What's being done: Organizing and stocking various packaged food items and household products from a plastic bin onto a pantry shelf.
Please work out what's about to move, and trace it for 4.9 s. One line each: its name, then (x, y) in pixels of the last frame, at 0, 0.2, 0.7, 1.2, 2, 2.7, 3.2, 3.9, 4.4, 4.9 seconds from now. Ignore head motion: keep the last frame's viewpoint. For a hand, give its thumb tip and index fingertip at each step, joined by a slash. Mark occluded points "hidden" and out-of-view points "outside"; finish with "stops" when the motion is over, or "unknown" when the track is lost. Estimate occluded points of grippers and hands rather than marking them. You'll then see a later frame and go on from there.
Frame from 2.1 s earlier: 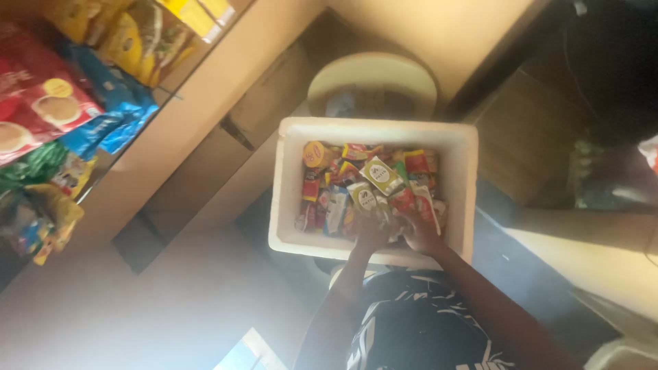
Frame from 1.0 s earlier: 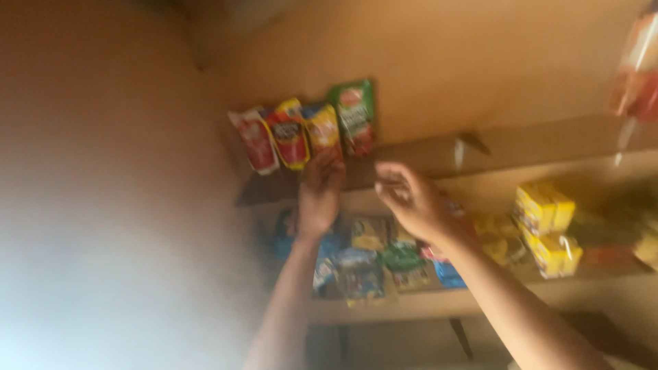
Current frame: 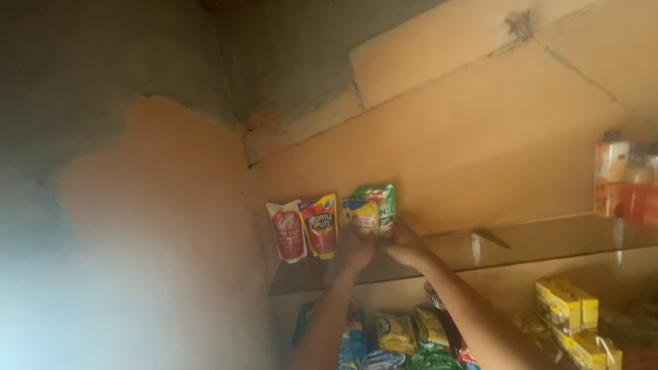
yellow Mang Tomas sauce pouch: (361, 219) (367, 219) (376, 217) (491, 310) outside outside stops
green Del Monte sauce pouch: (379, 209) (382, 208) (388, 204) (536, 306) outside outside stops
white and red Silver Swan pouch: (288, 231) (288, 231) (288, 231) (288, 231) (288, 231) (288, 231) (288, 231) (289, 222) (295, 217) (309, 218)
left hand: (375, 232)/(362, 221) (382, 231)/(367, 225) (397, 237)/(388, 221) (516, 329)/(491, 304) outside outside outside (304, 243)/(286, 224) (312, 235)/(310, 227) (329, 244)/(328, 225)
right hand: (377, 245)/(376, 228) (380, 244)/(379, 232) (391, 234)/(390, 220) (523, 354)/(525, 330) outside outside outside (322, 238)/(328, 230) (315, 240)/(320, 232) (322, 244)/(327, 236)

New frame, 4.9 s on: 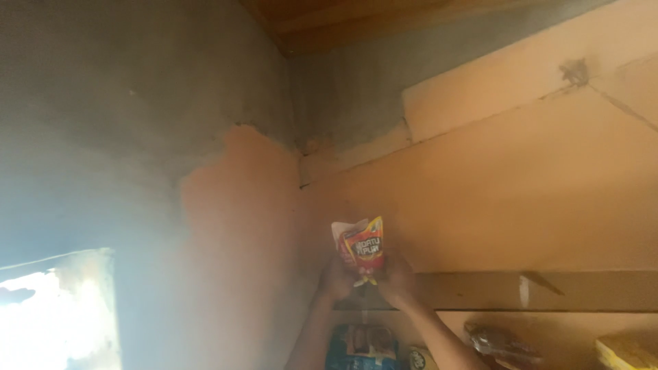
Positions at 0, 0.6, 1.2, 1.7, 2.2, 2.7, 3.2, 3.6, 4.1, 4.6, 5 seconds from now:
white and red Silver Swan pouch: (347, 245) outside outside outside stops
red and yellow Datu Puti pouch: (366, 250) outside outside outside outside stops
left hand: (366, 272)/(365, 253) outside outside outside outside outside outside outside outside outside outside
right hand: (362, 270)/(366, 263) outside outside outside outside outside outside outside outside outside outside

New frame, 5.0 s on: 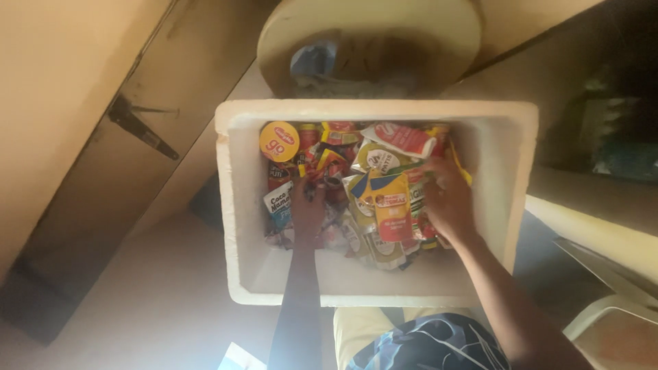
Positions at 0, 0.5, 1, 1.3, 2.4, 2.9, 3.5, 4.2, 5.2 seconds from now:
yellow Mang Tomas sauce pouch: (392, 206) (392, 206) (347, 179) (350, 157) (350, 133) (350, 133) (350, 133) (350, 133) hidden
red and yellow Datu Puti pouch: (458, 164) (450, 150) (408, 160) (369, 161) (371, 157) hidden hidden hidden hidden
left hand: (322, 187)/(306, 175) (376, 183)/(337, 159) (319, 176)/(294, 154) (325, 155)/(312, 130) (352, 172)/(346, 163) (447, 147)/(439, 146) (428, 189)/(422, 181) (432, 199)/(427, 194) unknown
right hand: (429, 184)/(423, 170) (443, 156)/(454, 148) (405, 166)/(414, 145) (365, 201)/(364, 177) (436, 151)/(447, 147) (442, 152)/(454, 147) (421, 162)/(435, 153) (417, 154)/(457, 145) unknown

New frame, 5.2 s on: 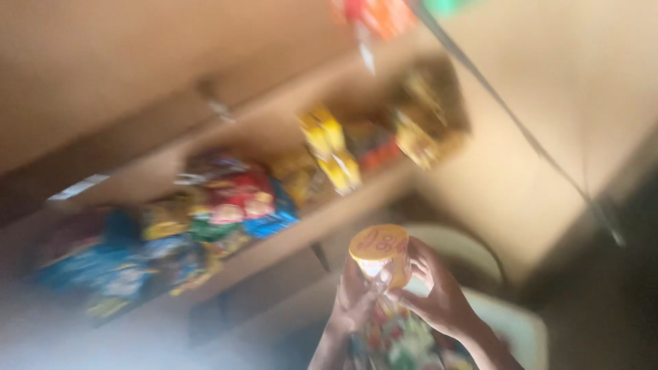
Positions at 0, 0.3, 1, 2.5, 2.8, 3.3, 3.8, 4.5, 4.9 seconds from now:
yellow instant noodle cup: (381, 257) (235, 259) outside outside outside outside outside outside hidden
left hand: (390, 274)/(375, 240) (261, 265)/(238, 197) (36, 333)/(167, 255) outside outside outside outside outside (350, 291)/(353, 283)
right hand: (391, 297)/(404, 238) (293, 276)/(304, 190) outside outside outside outside outside outside (355, 297)/(355, 280)

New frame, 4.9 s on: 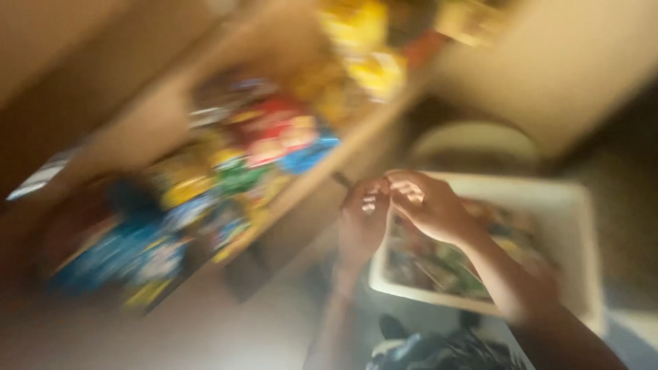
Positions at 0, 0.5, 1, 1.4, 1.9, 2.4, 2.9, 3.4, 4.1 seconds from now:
yellow instant noodle cup: hidden (501, 211) (501, 211) (505, 218) (511, 214) (505, 212) (455, 189) (420, 122) (515, 88)
left hand: (386, 191)/(385, 184) (500, 228)/(500, 227) (511, 208)/(505, 203) (518, 213)/(505, 205) (523, 213)/(508, 205) (486, 200)/(499, 215) (473, 207)/(443, 177) (432, 130)/(390, 104) (421, 114)/(507, 61)
right hand: (390, 197)/(385, 182) (511, 237)/(515, 228) (515, 218)/(515, 215) (505, 232)/(506, 223) (509, 227)/(514, 217) (506, 216)/(537, 194) (467, 208)/(477, 173) (453, 158)/(431, 107) (531, 139)/(565, 48)

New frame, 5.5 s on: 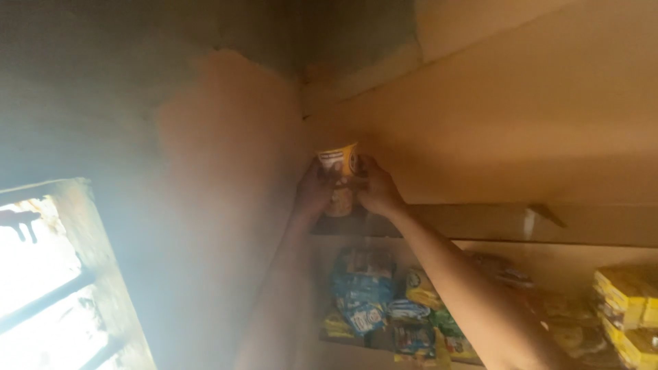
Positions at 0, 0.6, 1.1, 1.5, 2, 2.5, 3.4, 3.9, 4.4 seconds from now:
left hand: (341, 162)/(334, 156) (338, 179)/(331, 172) (347, 182)/(338, 170) (389, 222)/(382, 210) outside outside outside outside outside
right hand: (348, 182)/(355, 155) (332, 170)/(349, 162) (345, 178)/(355, 175) (406, 233)/(416, 206) outside outside outside outside outside

